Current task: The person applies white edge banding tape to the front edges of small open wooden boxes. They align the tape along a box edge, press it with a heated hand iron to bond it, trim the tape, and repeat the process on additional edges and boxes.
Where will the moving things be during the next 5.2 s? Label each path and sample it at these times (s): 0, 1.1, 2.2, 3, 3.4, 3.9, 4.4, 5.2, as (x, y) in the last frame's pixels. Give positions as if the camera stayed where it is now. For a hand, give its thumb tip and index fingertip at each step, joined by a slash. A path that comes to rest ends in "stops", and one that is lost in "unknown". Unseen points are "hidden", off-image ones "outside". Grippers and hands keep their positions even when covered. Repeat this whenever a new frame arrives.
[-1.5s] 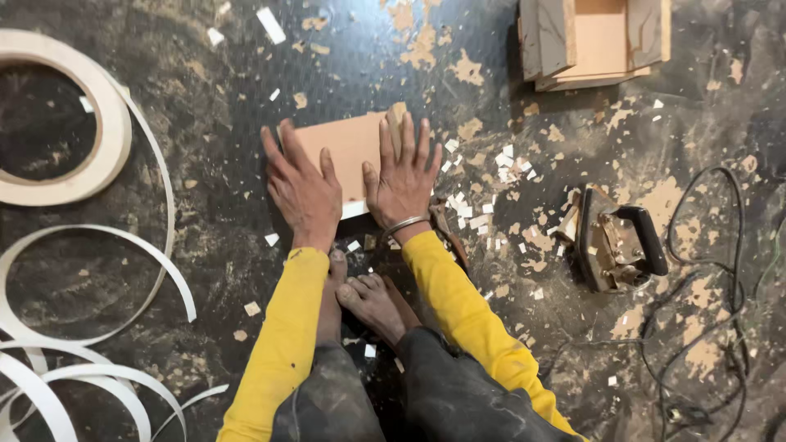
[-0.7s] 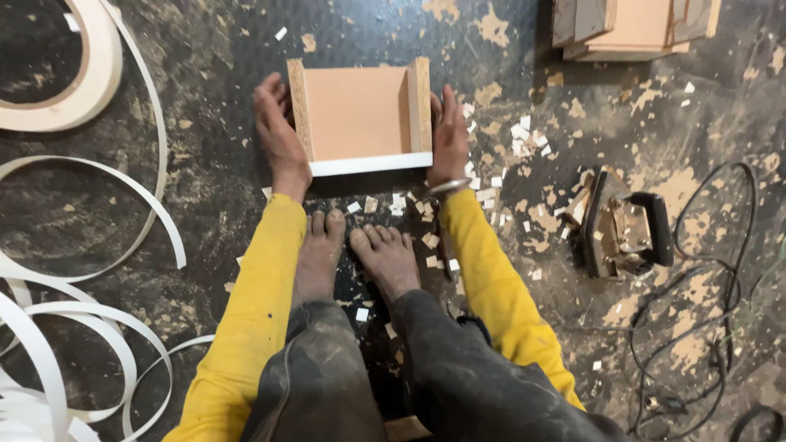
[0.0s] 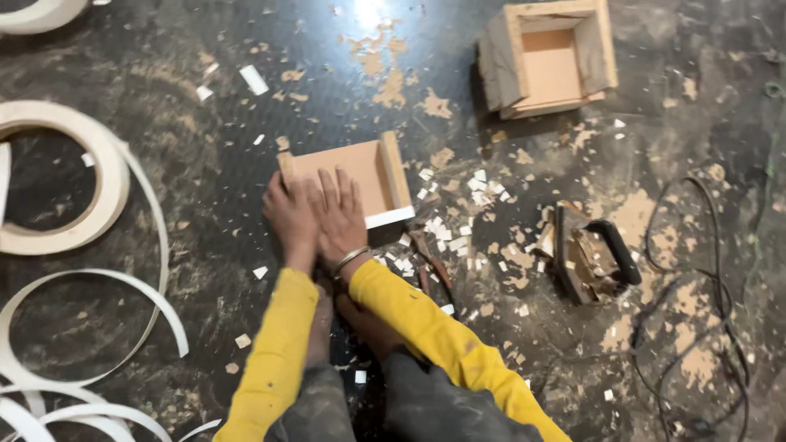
left hand: (292, 171)/(277, 160) (307, 175)/(284, 169) (306, 172)/(286, 143) (364, 162)/(350, 136) (385, 196)/(371, 160) (356, 212)/(329, 172) (352, 211)/(329, 193) (349, 209)/(328, 204)
right hand: (307, 213)/(304, 171) (372, 195)/(393, 159) (348, 177)/(370, 156) (369, 168)/(385, 141) (372, 163)/(381, 132) (382, 159)/(398, 140) (410, 218)/(408, 215) (416, 217)/(416, 219)

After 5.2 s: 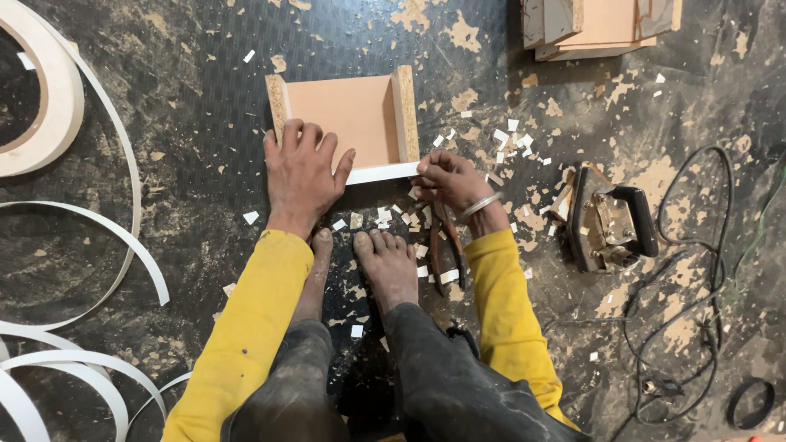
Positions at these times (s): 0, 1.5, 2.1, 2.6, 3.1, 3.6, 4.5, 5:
small open wooden box with white edging: (344, 128) (332, 124) (333, 124) (336, 138) (339, 142) (333, 147) (335, 103) (338, 94)
white edge banding strip trailing from a roll: (64, 206) (64, 206) (64, 206) (64, 206) (20, 203) (77, 234) (205, 184) (202, 160)
left hand: (351, 152)/(327, 144) (340, 149)/(319, 145) (340, 152)/(323, 148) (250, 79)/(236, 44) (147, 260)/(164, 223) (249, 232)/(256, 196) (347, 184)/(357, 156) (343, 177)/(343, 157)
right hand: (423, 167)/(423, 169) (413, 153)/(413, 155) (462, 100)/(467, 82) (396, 185)/(388, 167) (374, 208)/(369, 188) (392, 206)/(398, 180) (387, 178)/(387, 158) (384, 179)/(384, 160)

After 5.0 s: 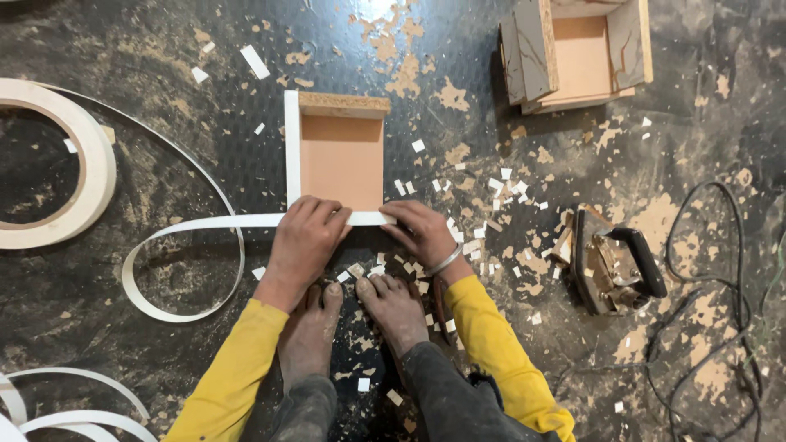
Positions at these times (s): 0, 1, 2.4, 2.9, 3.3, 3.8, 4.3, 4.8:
worn electric iron with black handle: (614, 263) (575, 264) (386, 232) (360, 228) (341, 222) (398, 223) (393, 225) (382, 226)
white edge banding strip trailing from a roll: (215, 222) (209, 223) (173, 225) (158, 211) (168, 217) (146, 218) (147, 240) (146, 263)
left hand: (347, 229)/(346, 211) (340, 232)/(346, 212) (307, 236)/(305, 224) (284, 233)/(284, 220) (299, 236)/(298, 223) (298, 226)/(290, 217) (300, 216)/(295, 216) (282, 218)/(276, 219)
right hand: (387, 229)/(386, 211) (496, 260)/(499, 243) (364, 228)/(395, 217) (340, 229)/(361, 208) (313, 218)/(337, 201) (370, 213)/(394, 196) (372, 215)/(397, 201) (362, 219)/(387, 204)

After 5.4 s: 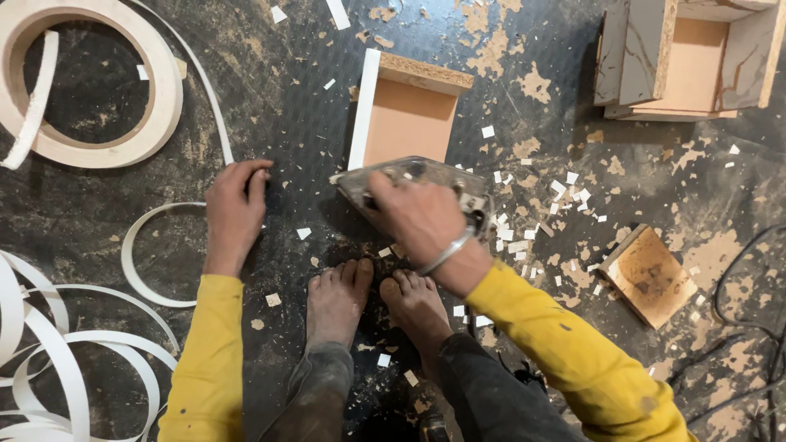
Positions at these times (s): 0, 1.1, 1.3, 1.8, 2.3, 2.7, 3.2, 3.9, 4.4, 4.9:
small open wooden box with white edging: (407, 119) (405, 132) (407, 133) (417, 157) (414, 149) (416, 155) (416, 155) (406, 153) stops
worn electric iron with black handle: (415, 199) (458, 228) (547, 263) (663, 277) (670, 277) stops
white edge banding strip trailing from a roll: (154, 211) (118, 176) stops
left hand: (261, 172)/(268, 164) (362, 135)/(346, 108) (368, 155)/(346, 117) (387, 181)/(352, 140) (379, 164)/(363, 122) (392, 153)/(362, 116) (365, 134)/(355, 129) (359, 142)/(355, 146) (378, 140)/(359, 149) (359, 144)/(354, 139)
right hand: (375, 203)/(382, 190) (457, 233)/(470, 207) (418, 281)/(411, 258) (381, 306)/(372, 292) (387, 200)/(403, 161) (420, 187)/(439, 155) (458, 172)/(463, 146) (412, 176)/(427, 149) (435, 163)/(438, 147) (472, 157)/(462, 139)

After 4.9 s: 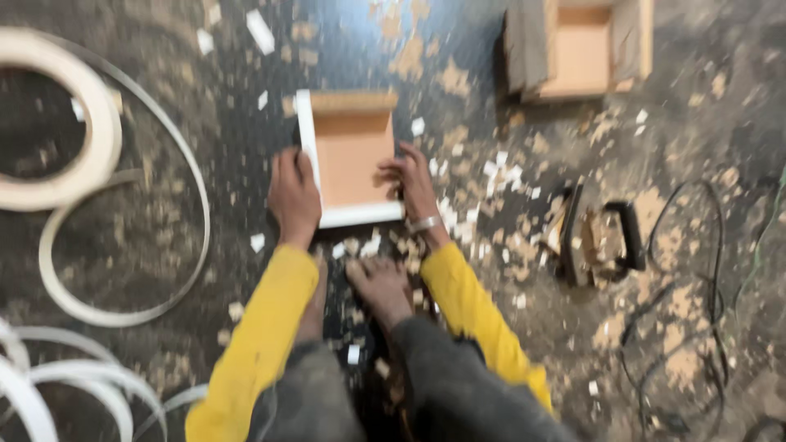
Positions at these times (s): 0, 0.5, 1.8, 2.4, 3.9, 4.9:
small open wooden box with white edging: (350, 157) (350, 161) (376, 175) (291, 99) (333, 136) (326, 137)
white edge banding strip trailing from a roll: (59, 215) (59, 215) (59, 215) (59, 215) (83, 207) (229, 223)
left hand: (303, 153)/(299, 150) (327, 165)/(300, 145) (347, 165)/(339, 132) (353, 169)/(330, 109) (113, 205)/(90, 208) (323, 210)/(324, 185)
right hand: (413, 153)/(402, 138) (405, 213)/(404, 214) (474, 186)/(472, 184) (471, 203)/(470, 207) (407, 212)/(411, 193) (375, 203)/(372, 184)

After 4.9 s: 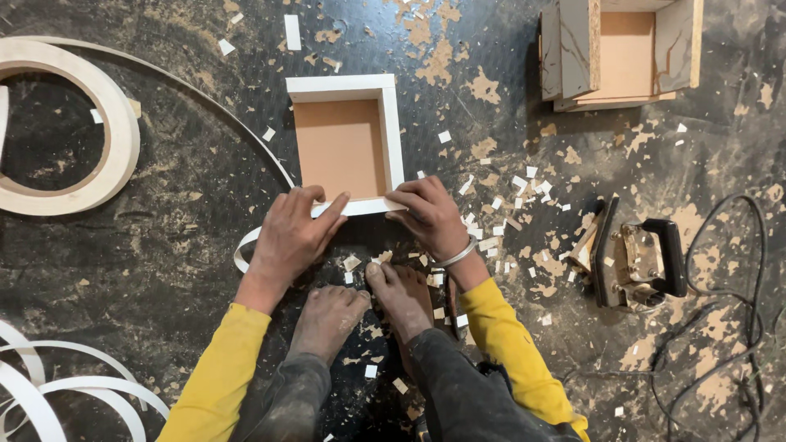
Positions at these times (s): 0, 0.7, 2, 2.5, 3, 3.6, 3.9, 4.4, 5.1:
worn electric iron with black handle: (636, 255) (636, 255) (636, 255) (636, 255) (617, 261) (456, 225) (455, 219) (412, 218) (439, 214)
white edge banding strip trailing from a roll: (248, 239) (259, 224) (264, 227) (264, 226) (258, 229) (262, 229) (254, 231) (238, 256) (227, 233)
left hand: (342, 222)/(345, 196) (365, 218)/(365, 198) (369, 215)/(364, 199) (369, 216)/(364, 199) (371, 218)/(368, 204) (372, 220)/(375, 205) (373, 218)/(368, 202) (329, 222)/(324, 201) (321, 221)/(322, 200)
right hand: (396, 214)/(394, 195) (406, 210)/(407, 194) (402, 212)/(404, 203) (377, 281)/(367, 264) (384, 294)/(373, 273) (449, 216)/(464, 205) (442, 212)/(456, 192) (392, 211)/(408, 188) (424, 207)/(436, 193)

